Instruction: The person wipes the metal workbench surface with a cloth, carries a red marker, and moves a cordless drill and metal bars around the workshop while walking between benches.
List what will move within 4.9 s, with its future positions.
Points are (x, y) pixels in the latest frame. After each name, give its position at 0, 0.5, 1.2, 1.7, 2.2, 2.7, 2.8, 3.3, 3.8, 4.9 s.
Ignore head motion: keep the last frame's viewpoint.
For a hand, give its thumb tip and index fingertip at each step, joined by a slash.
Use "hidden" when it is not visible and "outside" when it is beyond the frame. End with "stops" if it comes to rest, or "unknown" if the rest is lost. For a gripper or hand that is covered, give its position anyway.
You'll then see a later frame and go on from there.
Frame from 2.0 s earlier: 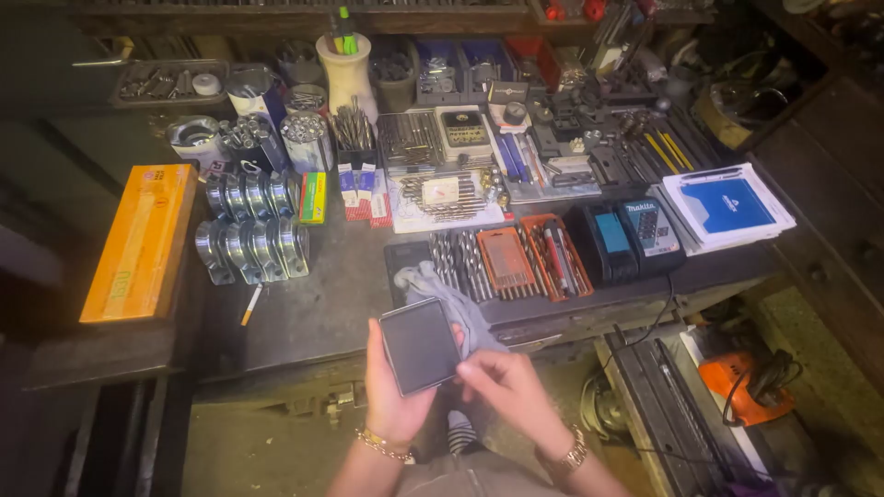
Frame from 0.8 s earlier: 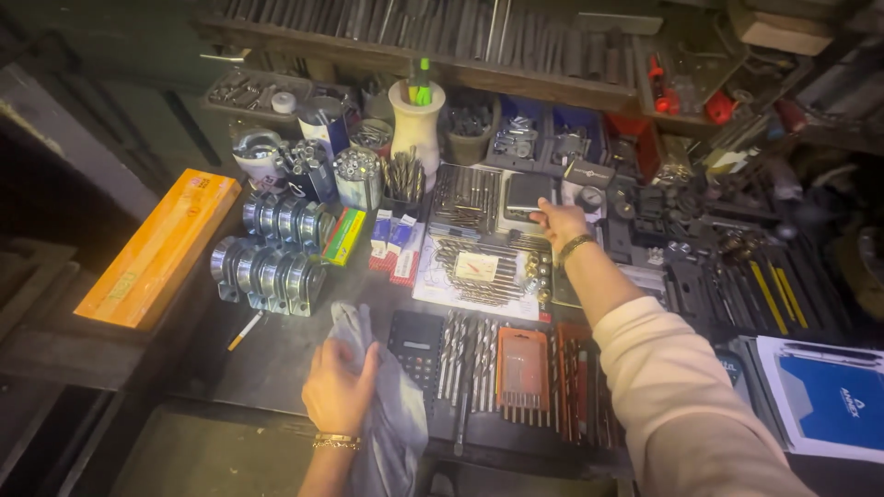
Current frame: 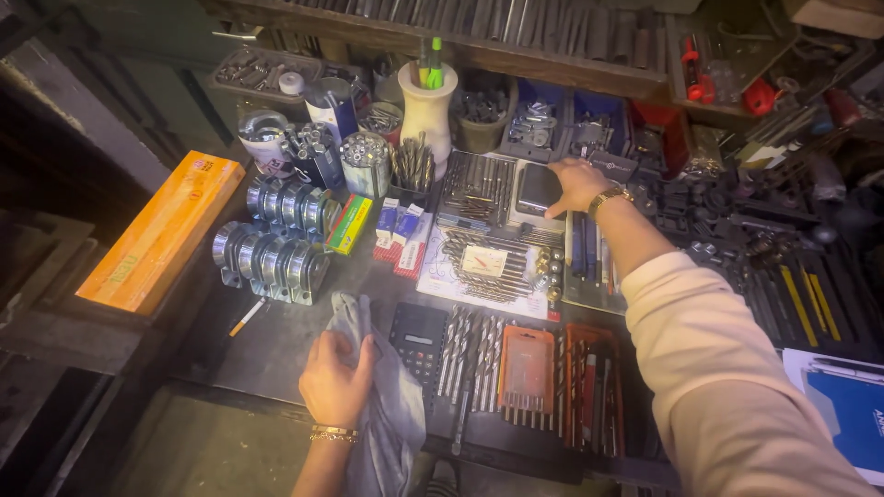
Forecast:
grey cloth: (384, 400) (384, 403) (379, 413) (357, 428) (353, 430) stops
left hand: (368, 340)/(346, 354) (367, 340)/(345, 355) (353, 348)/(336, 360) (352, 370)/(342, 358) (347, 376)/(358, 339) (351, 367)/(367, 344) (352, 367)/(368, 345) (354, 369)/(367, 347) (354, 370)/(365, 344) (361, 375)/(360, 361)
right hand: (546, 219)/(548, 164) (549, 222)/(547, 168) (473, 260)/(474, 252) (403, 230)/(418, 236) (384, 228)/(418, 246) (382, 235)/(361, 207) (383, 236)/(363, 217) (383, 234)/(381, 216) (329, 257)/(328, 219) (155, 236)/(94, 234)

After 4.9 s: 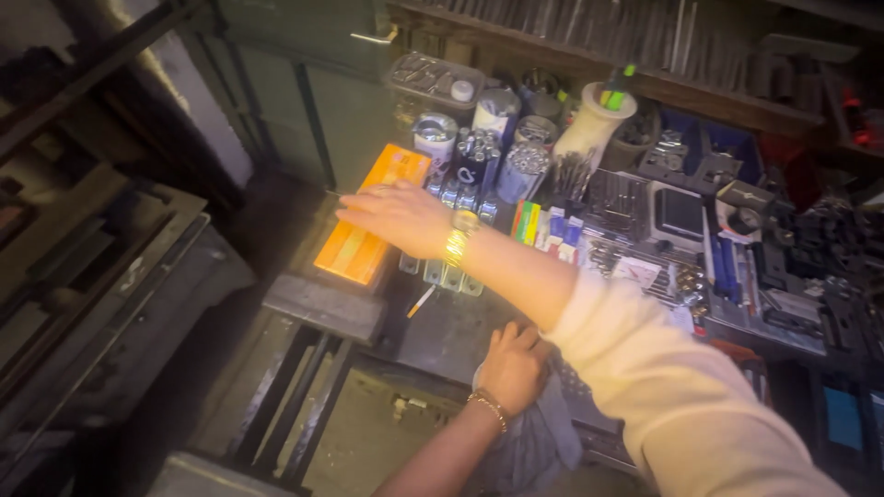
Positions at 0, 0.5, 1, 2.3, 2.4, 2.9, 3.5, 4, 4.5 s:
grey cloth: (539, 425) (544, 427) (522, 456) outside outside outside outside outside outside
long orange box: (373, 215) (379, 217) (579, 342) outside outside outside outside outside outside
left hand: (544, 369)/(544, 356) (537, 368)/(534, 366) (518, 390)/(528, 385) outside outside outside outside outside outside
right hand: (388, 221)/(341, 214) (366, 222)/(348, 223) (557, 365)/(537, 360) outside outside outside outside outside outside

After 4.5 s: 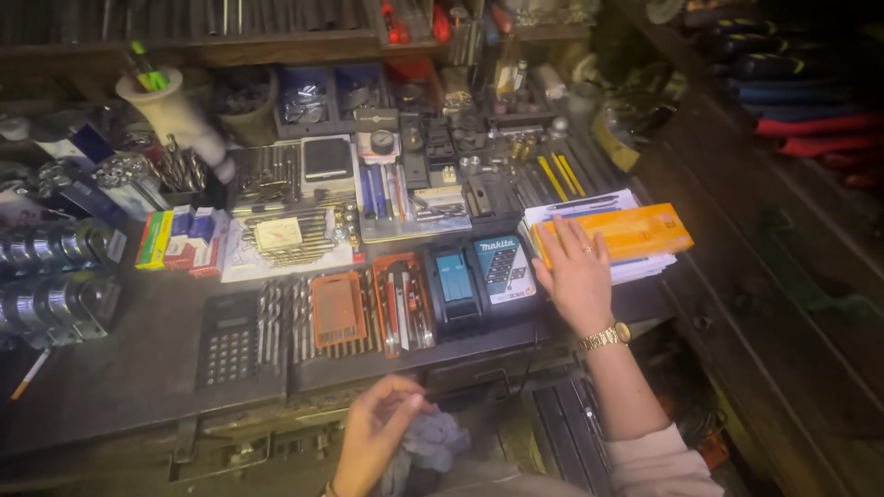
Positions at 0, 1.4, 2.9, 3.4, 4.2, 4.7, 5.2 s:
grey cloth: (431, 445) (390, 484) outside outside hidden hidden hidden
red marker and pen bunch: (403, 306) (390, 299) outside outside hidden hidden hidden
left hand: (421, 398)/(420, 398) (377, 426)/(376, 433) outside outside unknown
right hand: (536, 260)/(539, 228) (391, 323)/(390, 324) outside outside unknown

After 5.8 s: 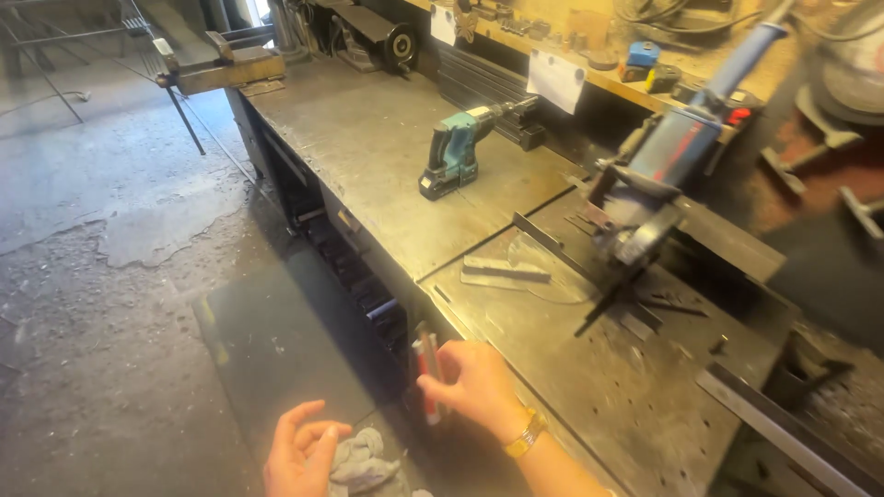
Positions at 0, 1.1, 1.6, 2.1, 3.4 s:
grey cloth: (362, 464) (186, 282) (161, 252) (182, 167) (142, 94)
red marker and pen bunch: (427, 374) (273, 222) (246, 196) (264, 133) (285, 99)
left hand: (333, 431)/(322, 408) (167, 256)/(165, 245) (143, 238)/(139, 230) (169, 149)/(166, 143) (134, 85)/(136, 83)
right hand: (421, 381)/(445, 378) (267, 220)/(280, 224) (239, 195)/(252, 197) (261, 132)/(273, 135) (283, 91)/(302, 96)

